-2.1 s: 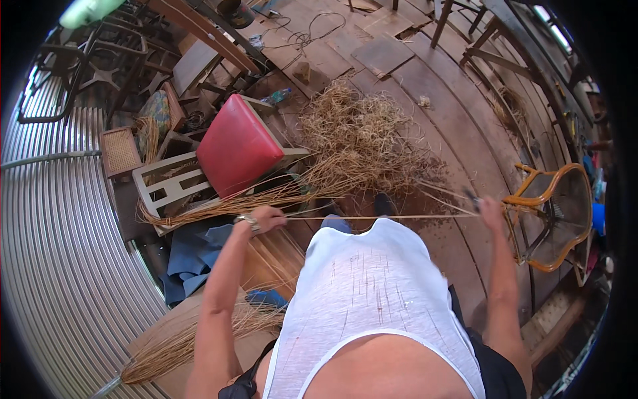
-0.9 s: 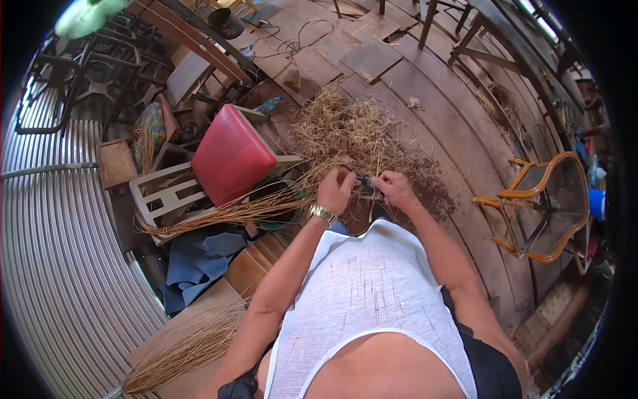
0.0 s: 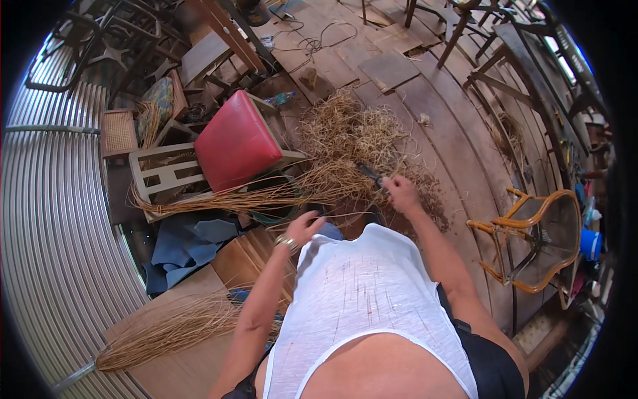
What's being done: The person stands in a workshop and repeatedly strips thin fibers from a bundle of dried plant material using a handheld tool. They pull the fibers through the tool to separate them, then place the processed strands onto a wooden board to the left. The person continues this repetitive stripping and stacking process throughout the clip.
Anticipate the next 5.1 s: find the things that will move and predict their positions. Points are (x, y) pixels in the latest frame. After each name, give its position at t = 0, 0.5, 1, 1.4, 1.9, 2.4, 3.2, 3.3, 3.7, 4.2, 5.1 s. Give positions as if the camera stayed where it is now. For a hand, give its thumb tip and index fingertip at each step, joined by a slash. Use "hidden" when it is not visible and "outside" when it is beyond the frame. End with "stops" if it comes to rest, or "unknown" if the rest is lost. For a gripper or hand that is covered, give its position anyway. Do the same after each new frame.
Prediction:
black two-handled spokeshave tool: (379, 181) (445, 185) (403, 175) (436, 169) (471, 193) (414, 197) hidden hidden hidden hidden (282, 266)
thin rattan strand: (351, 212) (375, 200) (389, 202) (346, 224) (265, 288) (187, 345) outside (194, 387) (158, 371) (153, 369) hidden
left hand: (324, 220)/(318, 212) (331, 217)/(325, 227) (367, 212)/(367, 207) (278, 251)/(276, 253) (125, 325)/(129, 323) (140, 360)/(133, 353) outside outside (106, 382)/(109, 384) (96, 366)/(95, 367) (143, 287)/(137, 279)
right hand: (385, 180)/(389, 190) (450, 181)/(443, 188) (410, 176)/(411, 183) (440, 164)/(439, 172) (473, 186)/(475, 194) (415, 188)/(421, 193) (351, 178)/(358, 178) (328, 186)/(335, 185) (286, 212)/(295, 211) (280, 227)/(291, 227) (287, 271)/(295, 270)

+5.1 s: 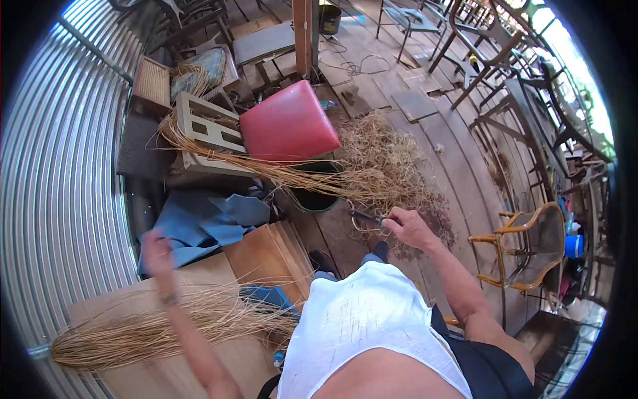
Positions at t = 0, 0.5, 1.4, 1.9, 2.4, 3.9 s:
black two-handled spokeshave tool: (379, 219) (461, 219) (455, 239) (448, 236) (452, 235) (440, 238)
left hand: (158, 246)/(151, 233) (399, 230)/(397, 244) (458, 232)/(455, 231) (441, 192)/(435, 193) (434, 231)/(437, 223) (430, 251)/(430, 246)
right hand: (387, 222)/(392, 224) (465, 224)/(463, 228) (457, 243)/(459, 243) (458, 239)/(457, 242) (470, 233)/(468, 237) (448, 241)/(444, 231)

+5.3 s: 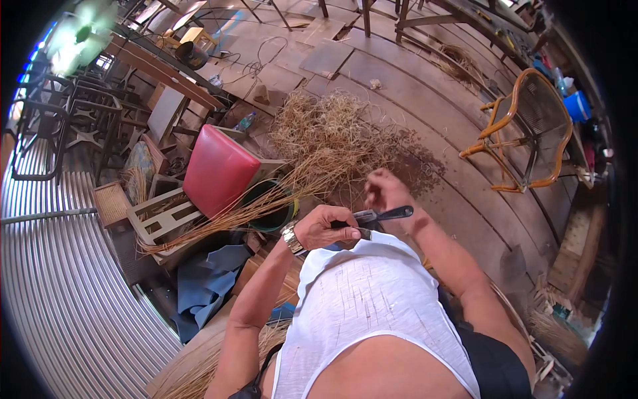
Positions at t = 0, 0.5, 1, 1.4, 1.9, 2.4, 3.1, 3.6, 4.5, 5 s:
black two-handled spokeshave tool: (369, 216) (366, 220) (363, 227) (370, 227) (376, 223) (380, 229) (383, 243) (395, 261) (375, 180) (344, 153)
left hand: (359, 235)/(355, 233) (361, 225)/(356, 226) (347, 216)/(344, 218) (357, 222)/(354, 219) (369, 224)/(366, 209) (374, 232)/(372, 219) (336, 206)/(333, 202) (327, 186)/(318, 185) (336, 181)/(335, 184) (346, 173)/(343, 172)
right hand: (372, 177)/(366, 183) (370, 220)/(371, 223) (367, 214)/(367, 226) (369, 203)/(373, 225) (372, 213)/(376, 223) (375, 222)/(379, 230) (386, 240)/(390, 248) (400, 258)/(401, 264) (382, 180)/(383, 188) (351, 150)/(360, 152)

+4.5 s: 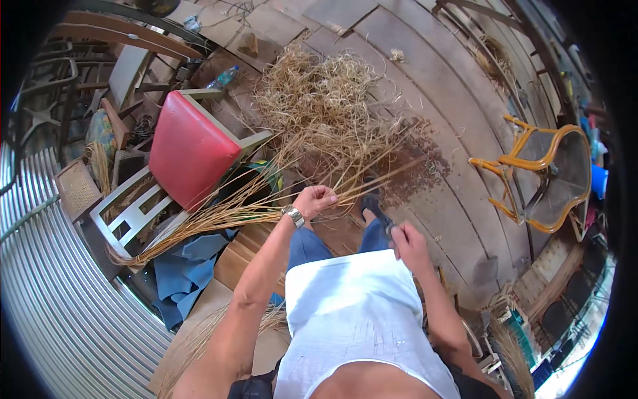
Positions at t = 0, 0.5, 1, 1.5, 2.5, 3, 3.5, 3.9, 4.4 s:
black two-handled spokeshave tool: (387, 225) (359, 187) (437, 164) (513, 190) (473, 180) (520, 192) (457, 174) (536, 196) (434, 188)
thin rattan strand: hidden hidden (406, 192) (349, 208) (339, 200) (368, 217) (314, 222) (350, 210) (422, 212)
tied bundle of raw rattan strips: (227, 215) (215, 240) (213, 269) (216, 283) stops
left hand: (336, 200)/(334, 199) (352, 204)/(348, 196) (392, 209)/(385, 190) (452, 233)/(455, 196) (416, 192)/(412, 194) (317, 224)/(309, 222) (461, 208)/(454, 199) (297, 220)/(293, 214) (416, 220)/(407, 216)
right hand: (395, 230)/(394, 239) (369, 188)/(378, 189) (446, 168)/(449, 175) (518, 192)/(514, 197) (478, 190)/(475, 191) (525, 197)/(522, 203) (467, 183)/(464, 186) (537, 195)/(536, 199) (447, 193)/(448, 193)

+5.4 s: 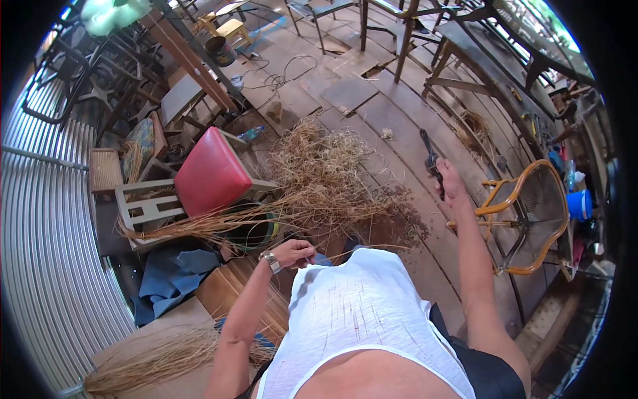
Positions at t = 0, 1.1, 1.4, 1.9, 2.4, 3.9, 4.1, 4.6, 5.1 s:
black two-handled spokeshave tool: (433, 163) (356, 218) (437, 181) (455, 185) (361, 213) (341, 211) (344, 206) (354, 202) (369, 203)
thin rattan strand: (364, 246) (355, 225) (372, 225) (322, 231) (349, 202) (345, 217) (348, 217) (346, 222) (333, 240)
left hand: (314, 249)/(313, 258) (361, 226)/(354, 230) (307, 260)/(300, 263) (253, 238)/(251, 237) (340, 178)/(330, 172) (339, 226)/(339, 231) (341, 226)/(341, 233) (335, 238)/(328, 246) (297, 263)/(280, 245)
right hand: (439, 160)/(434, 165) (363, 216)/(368, 226) (442, 176)/(442, 185) (462, 179)/(464, 187) (376, 215)/(378, 213) (350, 209)/(353, 213) (352, 207)/(356, 211) (360, 201)/(361, 211) (372, 198)/(375, 208)

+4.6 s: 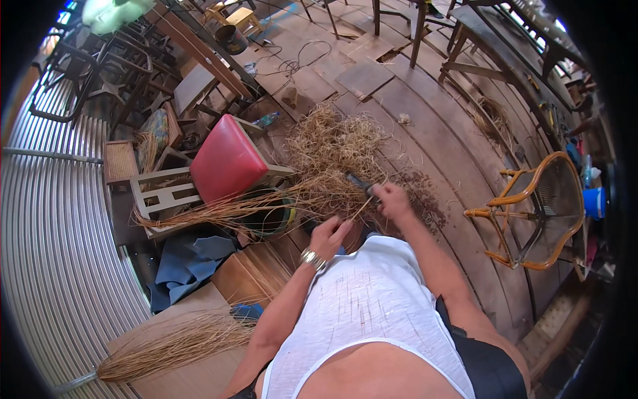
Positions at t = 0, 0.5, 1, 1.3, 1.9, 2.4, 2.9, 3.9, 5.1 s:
black two-handled spokeshave tool: (369, 188) (384, 189) (452, 156) (407, 179) (400, 179) (373, 187) (418, 173) (414, 199) (316, 217)
thin rattan strand: (361, 208) (348, 227) (363, 222) (345, 241) (370, 209) (355, 222) (366, 213) (341, 250) hidden
left hand: (349, 224)/(342, 232) (311, 249)/(295, 232) (281, 271)/(281, 280) (292, 269)/(273, 253) (336, 231)/(334, 242) (310, 230)/(305, 225) (312, 245)/(309, 253) (277, 287)/(274, 288) outside
right hand: (375, 187)/(376, 197) (387, 183)/(391, 194) (457, 152)/(457, 162) (411, 173)/(415, 185) (406, 172)/(407, 180) (377, 182)/(381, 193) (424, 170)/(425, 176) (416, 194)/(422, 196) (310, 211)/(320, 211)

